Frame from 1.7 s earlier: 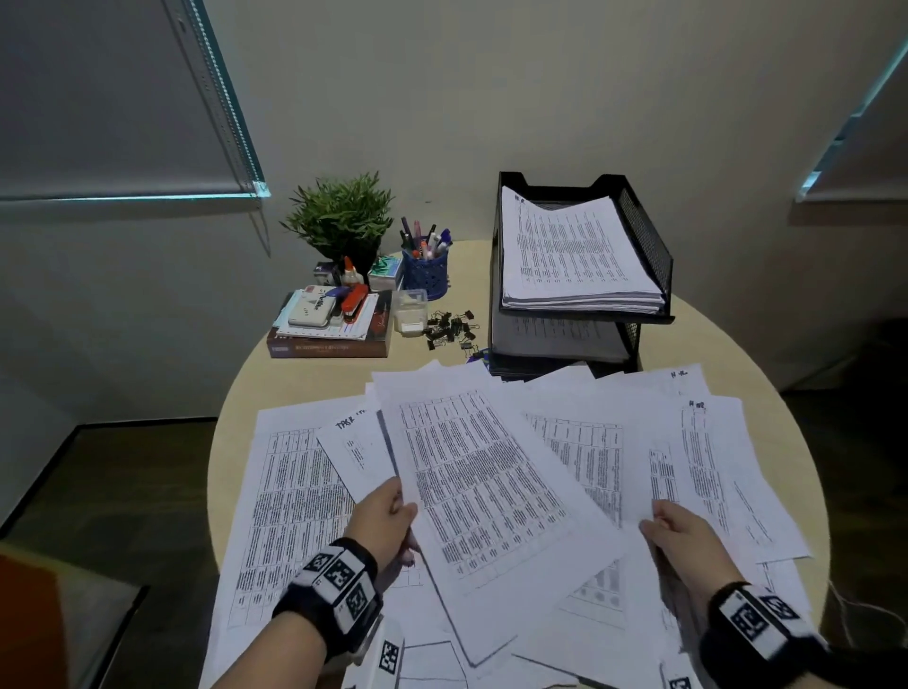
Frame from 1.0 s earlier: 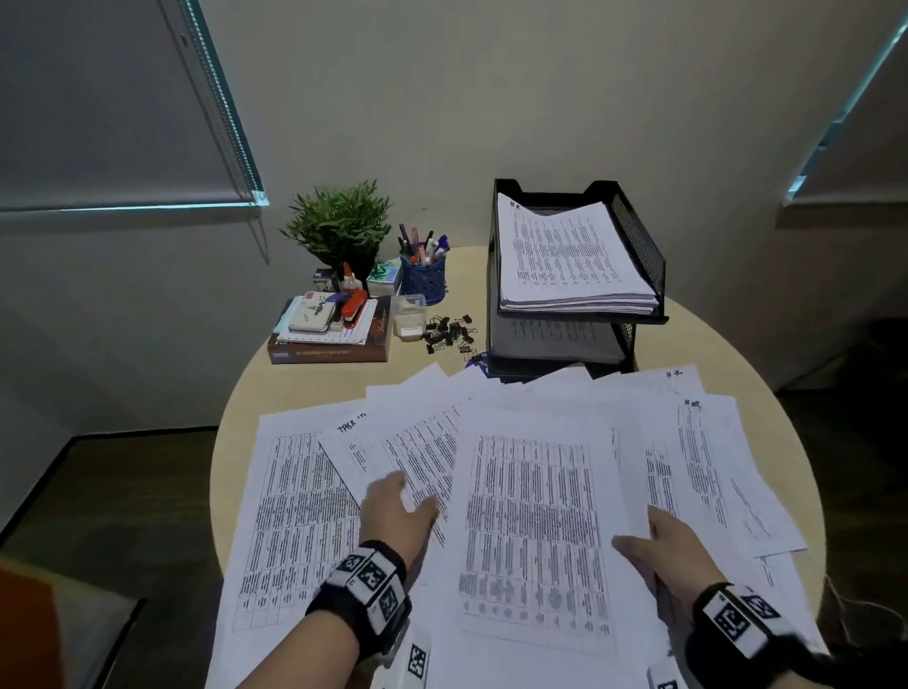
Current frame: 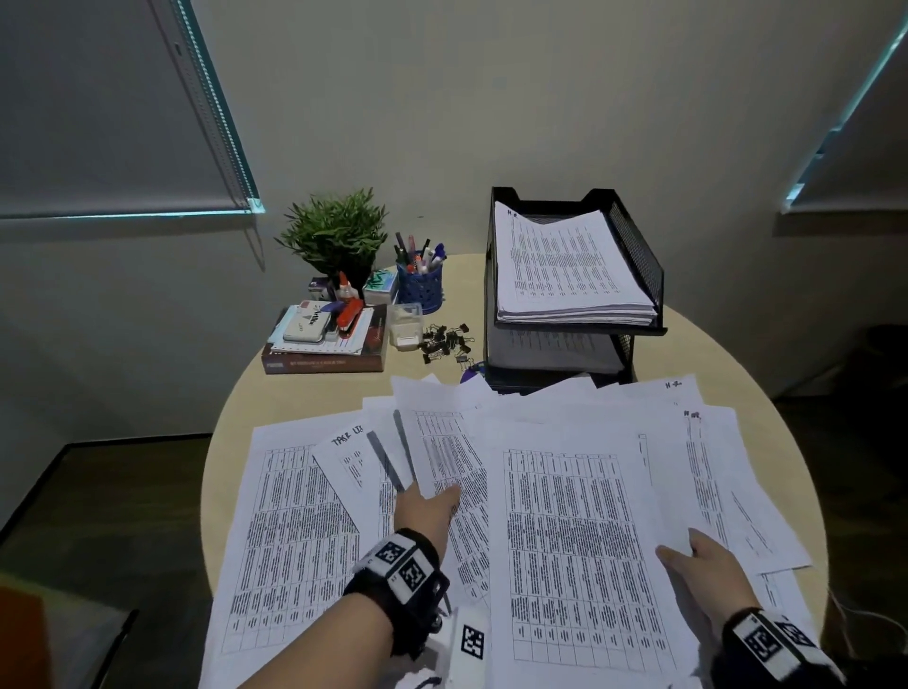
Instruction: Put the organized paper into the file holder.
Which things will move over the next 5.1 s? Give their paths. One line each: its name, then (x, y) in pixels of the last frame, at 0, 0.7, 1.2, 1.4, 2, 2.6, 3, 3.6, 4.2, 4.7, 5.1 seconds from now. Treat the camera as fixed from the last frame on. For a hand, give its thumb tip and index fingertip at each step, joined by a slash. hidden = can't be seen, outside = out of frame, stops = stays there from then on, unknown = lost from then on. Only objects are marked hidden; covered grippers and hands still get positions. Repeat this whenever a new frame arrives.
stack of printed sheets: (556, 540) (504, 536) (479, 530) (475, 526) (434, 511) (419, 480) (485, 514) (517, 518) (530, 518) (513, 513) (532, 360)
left hand: (459, 482)/(435, 485) (411, 496)/(360, 502) (387, 520)/(370, 515) (379, 516)/(359, 515) (362, 486)/(356, 487) (351, 464)/(357, 444) (416, 494)/(389, 466) (427, 474)/(394, 478) (439, 479)/(392, 475) (459, 491)/(452, 481) (469, 385)/(440, 366)
right hand: (662, 548)/(658, 543) (604, 532)/(596, 526) (612, 515)/(690, 499) (624, 523)/(697, 508) (733, 520)/(721, 508) (691, 479)/(718, 490) (746, 393)/(735, 391) (629, 481)/(632, 483) (595, 493)/(632, 474) (565, 485)/(605, 466) (580, 394)/(584, 378)

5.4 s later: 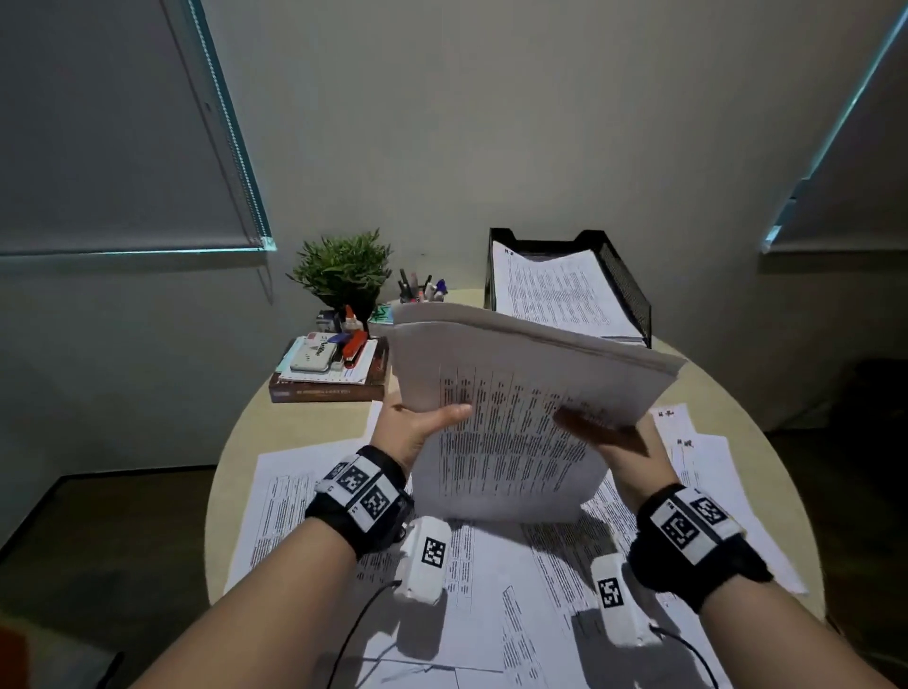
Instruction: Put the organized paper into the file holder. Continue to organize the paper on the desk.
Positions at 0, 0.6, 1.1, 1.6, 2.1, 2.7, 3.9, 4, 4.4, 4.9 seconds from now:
stack of printed sheets: (518, 419) (521, 398) (527, 406) (532, 463) (569, 506) (563, 407) (555, 380) stops
left hand: (479, 419)/(461, 382) (478, 394)/(465, 366) (476, 443)/(457, 426) (510, 501)/(462, 503) (495, 583)/(507, 566) (503, 428)/(507, 413) (502, 458)/(492, 441) (498, 486)/(482, 466) (509, 532)/(487, 522) (504, 550)/(505, 543)
right hand: (556, 421)/(570, 381) (565, 397)/(577, 370) (554, 454)/(560, 430) (583, 526)/(594, 534) (614, 564)/(630, 554) (617, 440)/(611, 435) (623, 462)/(623, 448) (632, 497)/(635, 472) (626, 545)/(657, 517) (660, 547)/(660, 520)

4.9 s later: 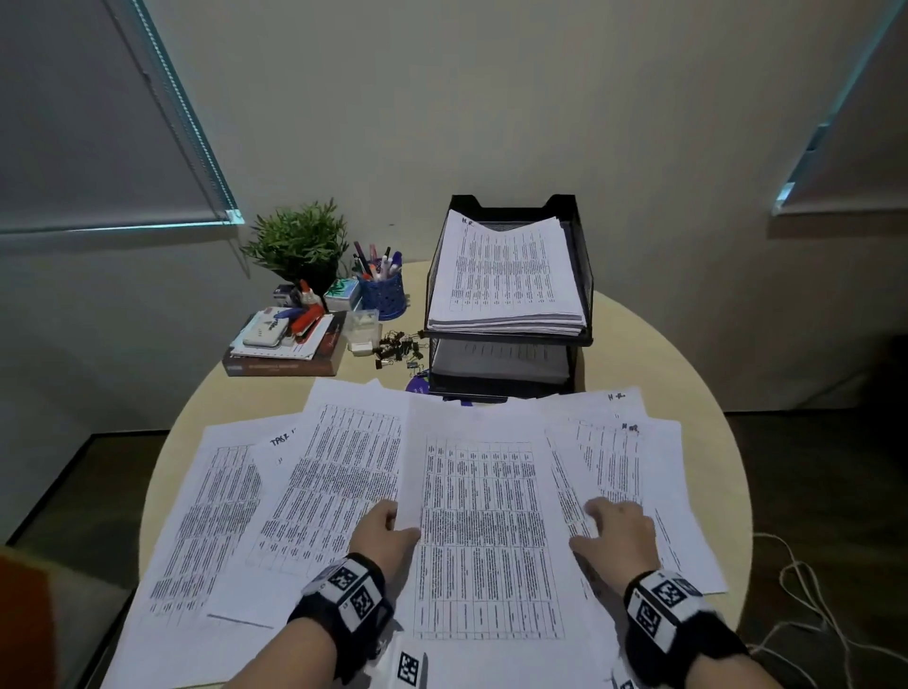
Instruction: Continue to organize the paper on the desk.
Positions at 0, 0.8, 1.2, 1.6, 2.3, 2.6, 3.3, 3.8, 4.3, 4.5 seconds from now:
stack of printed sheets: (485, 533) (474, 522) (472, 528) (469, 563) (513, 543) (502, 532) (442, 532) (459, 533) (484, 505) (468, 516)
printed sheet headed Task List: (275, 452) (275, 452) (275, 452) (275, 452) (275, 452) (275, 452) (275, 452) (318, 467) (346, 483) (330, 485)
left hand: (412, 530)/(412, 522) (338, 554)/(338, 546) (355, 543)/(361, 530) (374, 548)/(388, 510) (313, 517)/(271, 482) (328, 524)/(289, 490) (349, 497)/(335, 510) (336, 498)/(325, 482) (294, 486)/(312, 472) (284, 464)/(284, 478)
right hand: (574, 535)/(584, 506) (607, 525)/(600, 512) (601, 551)/(586, 539) (567, 560)/(559, 546) (546, 557)/(566, 545) (543, 550)/(549, 532) (494, 542)/(504, 519) (506, 551)/(514, 532) (519, 537)/(513, 525) (507, 535)/(510, 523)

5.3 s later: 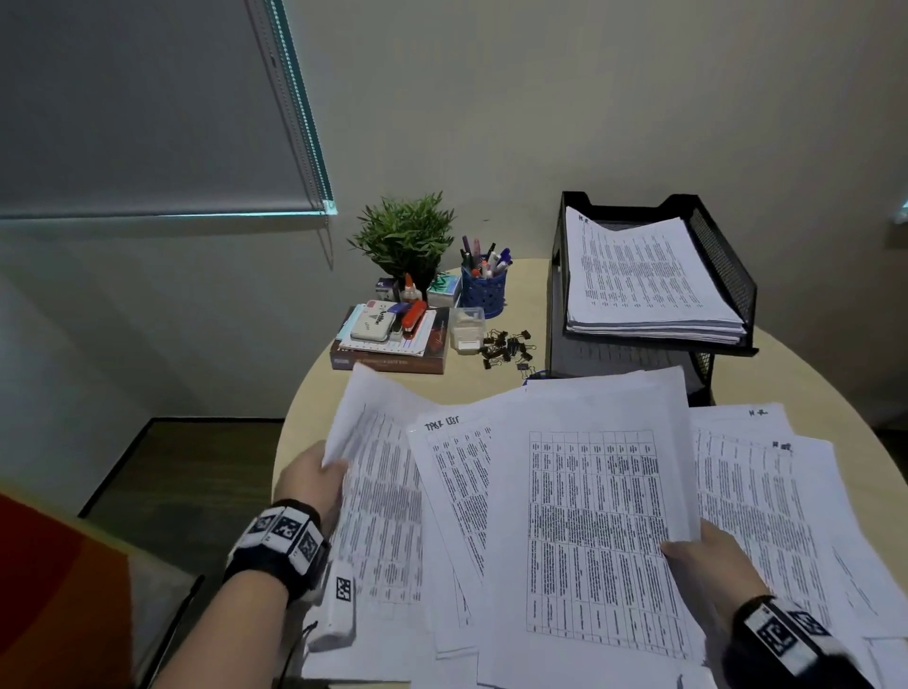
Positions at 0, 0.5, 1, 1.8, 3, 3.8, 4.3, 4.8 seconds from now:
stack of printed sheets: (596, 533) (576, 517) (526, 517) (547, 447) (579, 406) (622, 490) (630, 388) (625, 374)
single sheet with printed table: (376, 511) (361, 377) (498, 510) hidden hidden hidden hidden hidden
left hand: (338, 460)/(342, 462) (292, 339)/(297, 331) (436, 458)/(423, 447) (500, 433)/(485, 415) (537, 441)/(515, 422) (541, 575)/(562, 557) (570, 402)/(574, 386) (568, 369)/(561, 379)
right hand: (664, 547)/(665, 528) (637, 518)/(635, 506) (617, 525)/(614, 522) (610, 480)/(611, 460) (609, 448)/(616, 436) (660, 543)/(665, 535) (686, 430)/(674, 416) (681, 381)/(685, 379)

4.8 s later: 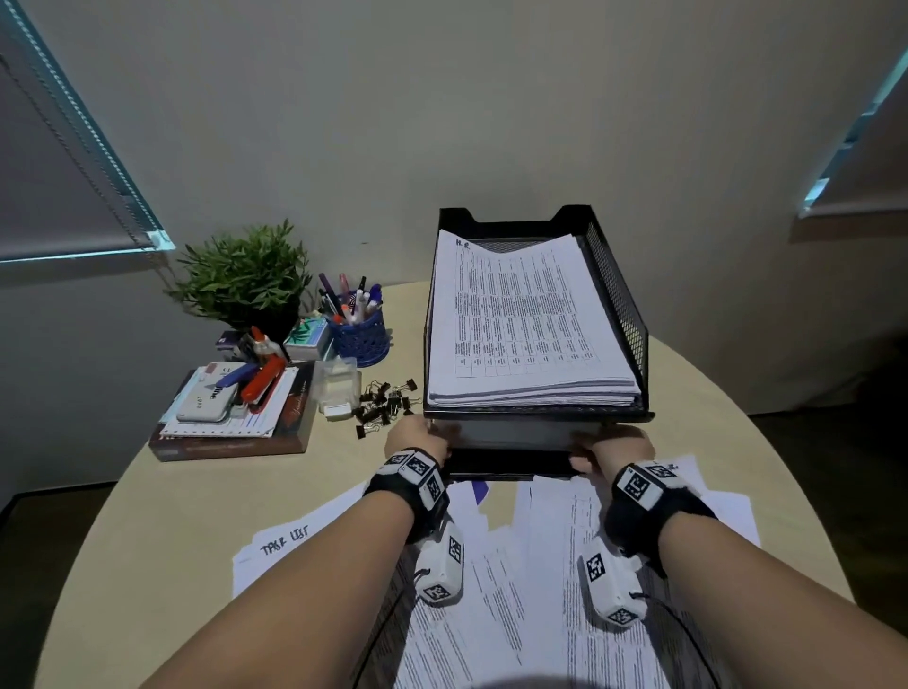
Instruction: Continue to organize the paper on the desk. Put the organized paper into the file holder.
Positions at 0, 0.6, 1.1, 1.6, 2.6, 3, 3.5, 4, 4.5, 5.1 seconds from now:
stack of printed sheets marked H.R.: (596, 597) (596, 597) (649, 663) (682, 655) outside outside outside outside outside outside
printed sheet headed Task List: (411, 611) (411, 611) outside outside outside outside (361, 638) (343, 603) (336, 628) hidden
left hand: (453, 433)/(446, 446) (479, 613)/(451, 578) outside/(459, 620) outside (358, 669)/outside (357, 666)/(357, 626) (378, 645)/(363, 660) (386, 674)/(383, 639) (320, 577)/(376, 588) (341, 602)/(307, 543)
right hand: (581, 437)/(584, 437) (671, 627)/(684, 623) (690, 682)/(745, 601) (731, 653)/(724, 635) (691, 670)/(682, 675) (602, 670)/(618, 675) (545, 687)/outside (557, 657)/(599, 582) (572, 670)/(556, 654) outside/(583, 671)

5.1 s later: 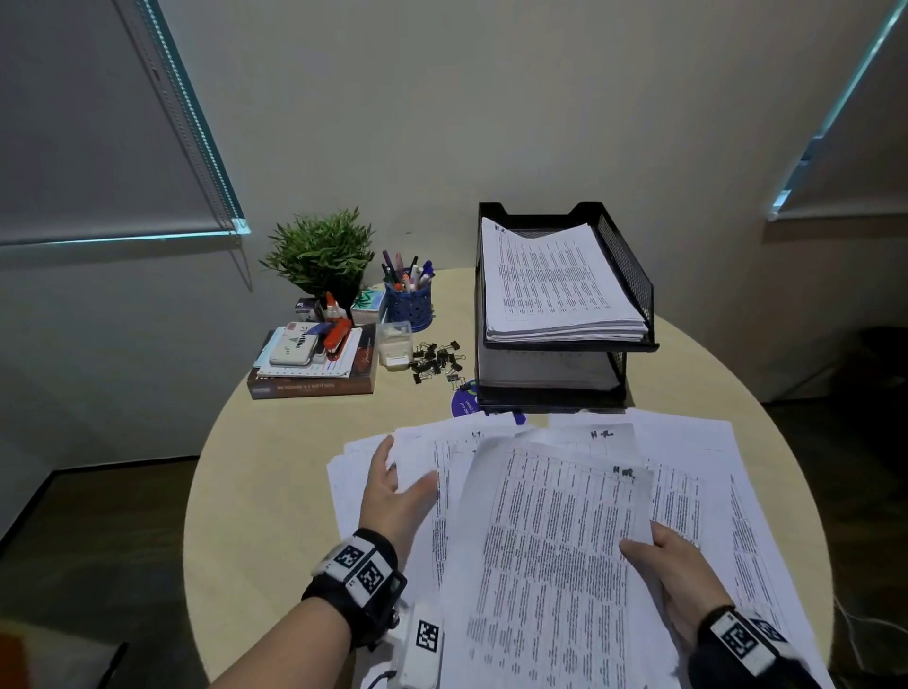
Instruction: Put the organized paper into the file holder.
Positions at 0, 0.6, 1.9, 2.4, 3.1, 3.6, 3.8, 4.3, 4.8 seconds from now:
stack of printed sheets marked H.R.: (550, 568) (526, 567) (520, 566) (512, 490) (496, 437) (511, 432) (503, 463) (524, 390) (565, 239)
left hand: (435, 471)/(400, 438) (452, 498)/(453, 498) (445, 516)/(433, 504) (460, 469)/(446, 450) (430, 394)/(429, 366) (457, 438)/(450, 406) (460, 482)/(439, 460) (454, 496)/(460, 475) (503, 319)/(500, 306)
right hand: (621, 544)/(613, 523) (591, 554)/(586, 532) (587, 537)/(590, 511) (554, 472)/(563, 456) (561, 406)/(568, 378) (550, 434)/(563, 409) (537, 490)/(549, 482) (568, 463)/(569, 469) (632, 312)/(622, 283)

